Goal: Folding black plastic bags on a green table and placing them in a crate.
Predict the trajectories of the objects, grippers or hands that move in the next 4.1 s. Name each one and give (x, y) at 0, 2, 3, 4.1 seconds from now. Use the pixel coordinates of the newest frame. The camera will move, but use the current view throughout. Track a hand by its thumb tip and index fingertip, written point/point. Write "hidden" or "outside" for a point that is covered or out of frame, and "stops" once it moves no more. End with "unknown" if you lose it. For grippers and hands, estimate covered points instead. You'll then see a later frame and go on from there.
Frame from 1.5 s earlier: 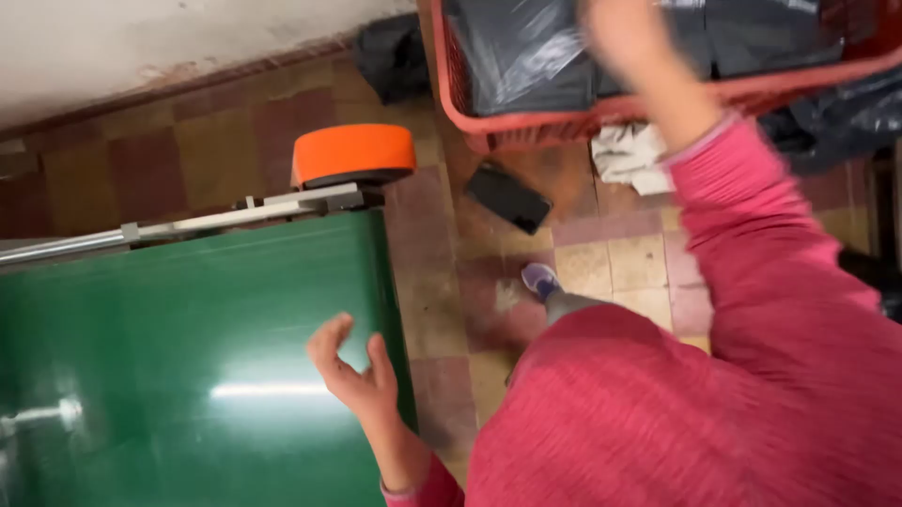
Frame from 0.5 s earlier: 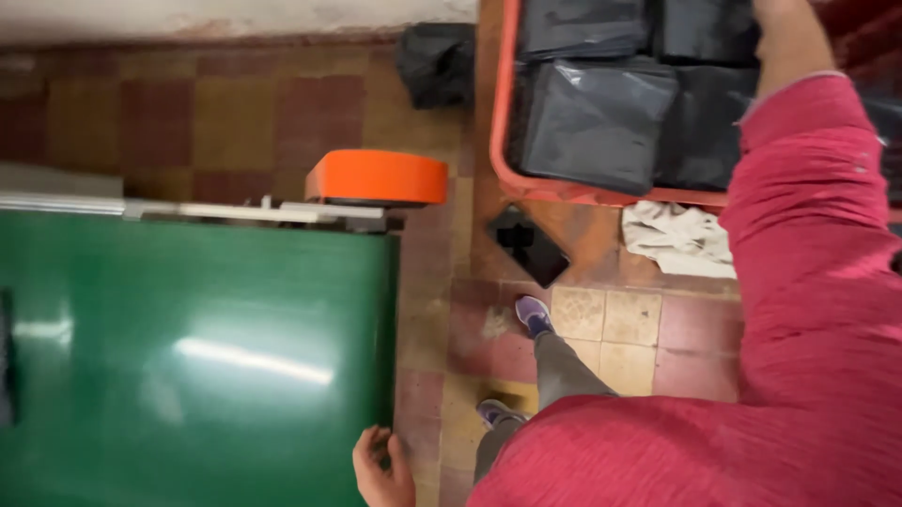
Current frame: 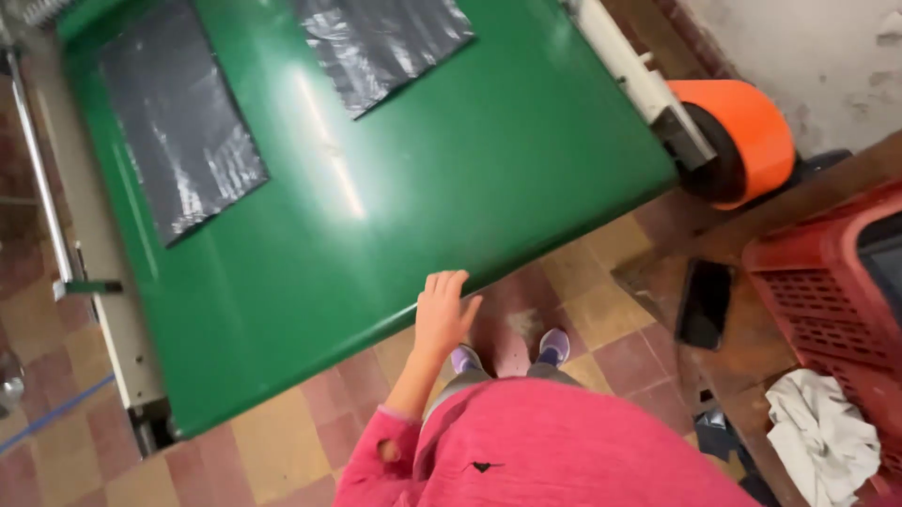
black plastic bag: (381, 42) (456, 131) (493, 150) (553, 121)
black plastic bag: (183, 124) (183, 124) (183, 124) (263, 288)
left hand: (478, 298)/(466, 275) (388, 141)/(413, 139) (471, 187)/(468, 196) (318, 390)/(305, 380)

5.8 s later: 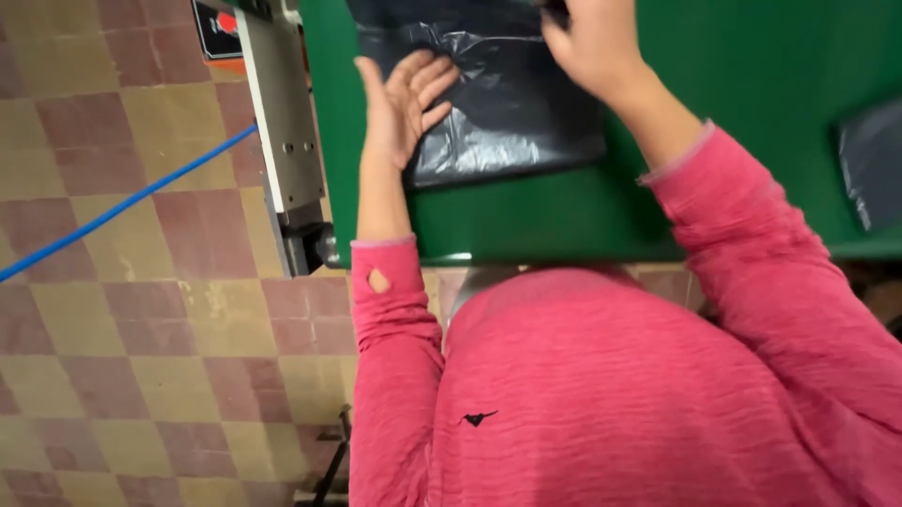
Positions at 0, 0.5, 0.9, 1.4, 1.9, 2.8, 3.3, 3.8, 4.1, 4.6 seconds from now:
black plastic bag: (874, 166) (874, 166) (874, 166) (874, 166) (874, 166) (828, 253) hidden hidden hidden hidden
black plastic bag: (493, 92) (510, 119) (548, 154) (557, 152) (733, 177) (701, 188) hidden hidden hidden hidden
left hand: (364, 60)/(429, 53) (443, 182)/(431, 155) (508, 150)/(502, 161) (527, 125)/(495, 124) (707, 158)/(693, 147) (776, 178)/(780, 153) (801, 257)/(815, 228) (755, 276)/(768, 250) (759, 278)/(776, 253) (717, 277)/(737, 247)

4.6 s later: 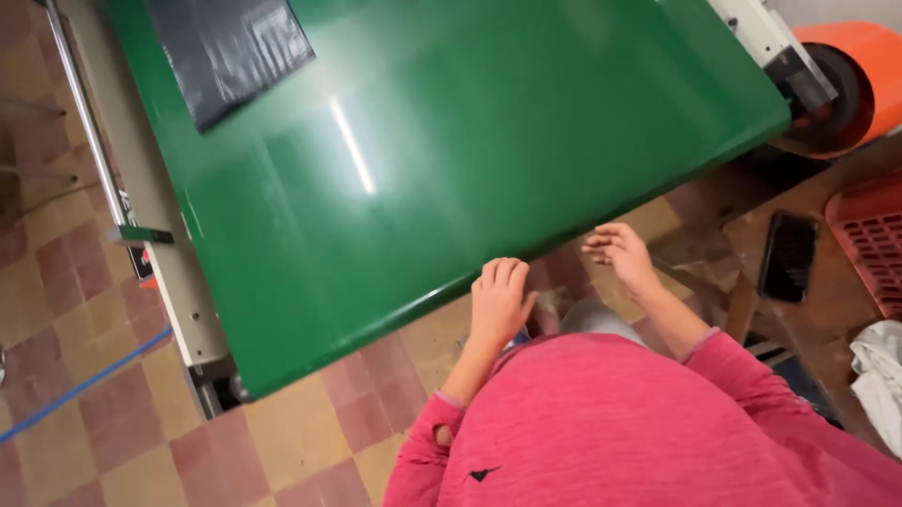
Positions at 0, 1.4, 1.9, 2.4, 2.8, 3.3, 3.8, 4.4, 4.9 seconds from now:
black plastic bag: hidden (506, 153) (488, 125) (506, 167) (513, 156) (528, 149) (526, 180) (568, 139) (568, 139)
black plastic bag: (228, 49) (228, 49) (228, 49) (228, 49) (228, 49) (228, 49) (228, 49) (228, 49) (357, 267)
left hand: (534, 294)/(525, 263) (429, 166)/(426, 161) (402, 113)/(383, 112) (384, 169)/(436, 151) (463, 201)/(431, 180) (492, 225)/(485, 227) (486, 179)/(479, 188) (397, 377)/(392, 390) (339, 368)/(337, 366)
right hand: (604, 245)/(597, 229) (612, 94)/(619, 81) unknown

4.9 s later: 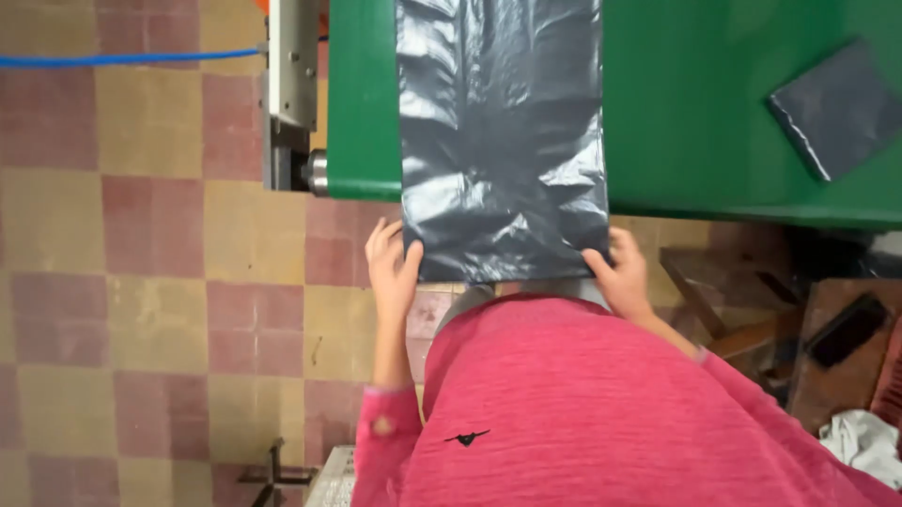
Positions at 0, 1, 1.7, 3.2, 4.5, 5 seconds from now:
black plastic bag: (837, 110) (837, 110) (837, 110) (837, 110) (826, 182) hidden
black plastic bag: (503, 141) (515, 25) (529, 25) (707, 56) (740, 169) hidden
left hand: (417, 240)/(411, 236) (475, 8)/outside (451, 63)/(426, 20) (679, 46)/(669, 34) (813, 143)/(819, 124) (785, 170)/(785, 158)
right hand: (584, 249)/(591, 228) outside (588, 89)/(586, 78) (707, 97)/(756, 74) (824, 152)/(858, 120) unknown

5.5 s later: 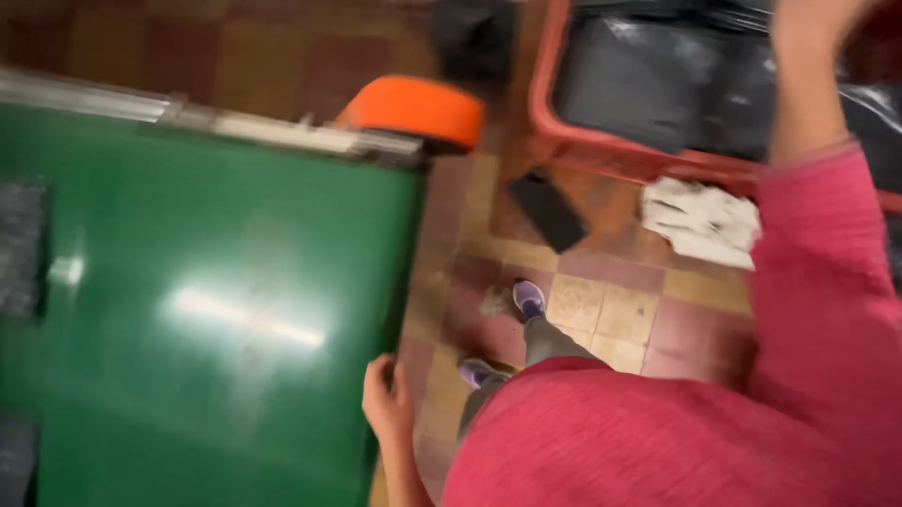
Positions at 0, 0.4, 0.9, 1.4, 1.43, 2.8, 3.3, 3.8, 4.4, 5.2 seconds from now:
black plastic bag: (20, 248) (20, 248) (20, 248) (300, 360) (303, 347) (298, 357) (293, 346) (337, 336) (344, 291) (344, 291)
black plastic bag: (17, 462) (17, 462) (17, 462) (17, 462) (17, 462) (17, 462) (17, 462) (17, 462) (17, 462) (266, 483)
left hand: (400, 363)/(390, 358) (422, 382)/(384, 374) (423, 406)/(384, 395) (325, 423)/(317, 424) (296, 419)/(287, 417) (289, 421)/(268, 414) (339, 405)/(334, 406) (310, 362)/(314, 361) outside outside

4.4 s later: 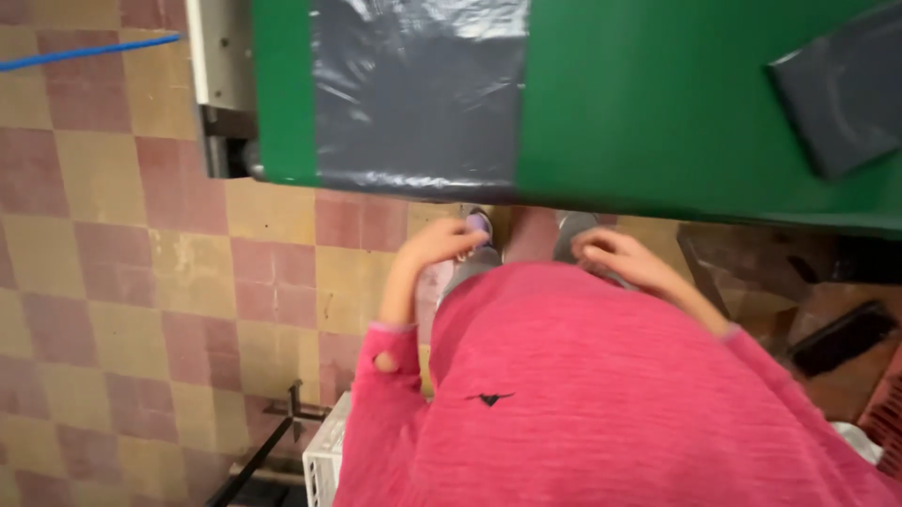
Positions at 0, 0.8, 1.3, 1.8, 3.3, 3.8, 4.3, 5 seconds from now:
black plastic bag: (843, 92) (843, 92) (843, 92) (843, 92) hidden hidden outside (824, 184)
black plastic bag: (419, 92) outside outside outside outside outside outside (847, 199)
left hand: (481, 232)/(468, 239) outside outside outside outside outside outside (879, 184)/outside
right hand: (591, 246)/(582, 238) (711, 5)/(685, 5) outside unknown

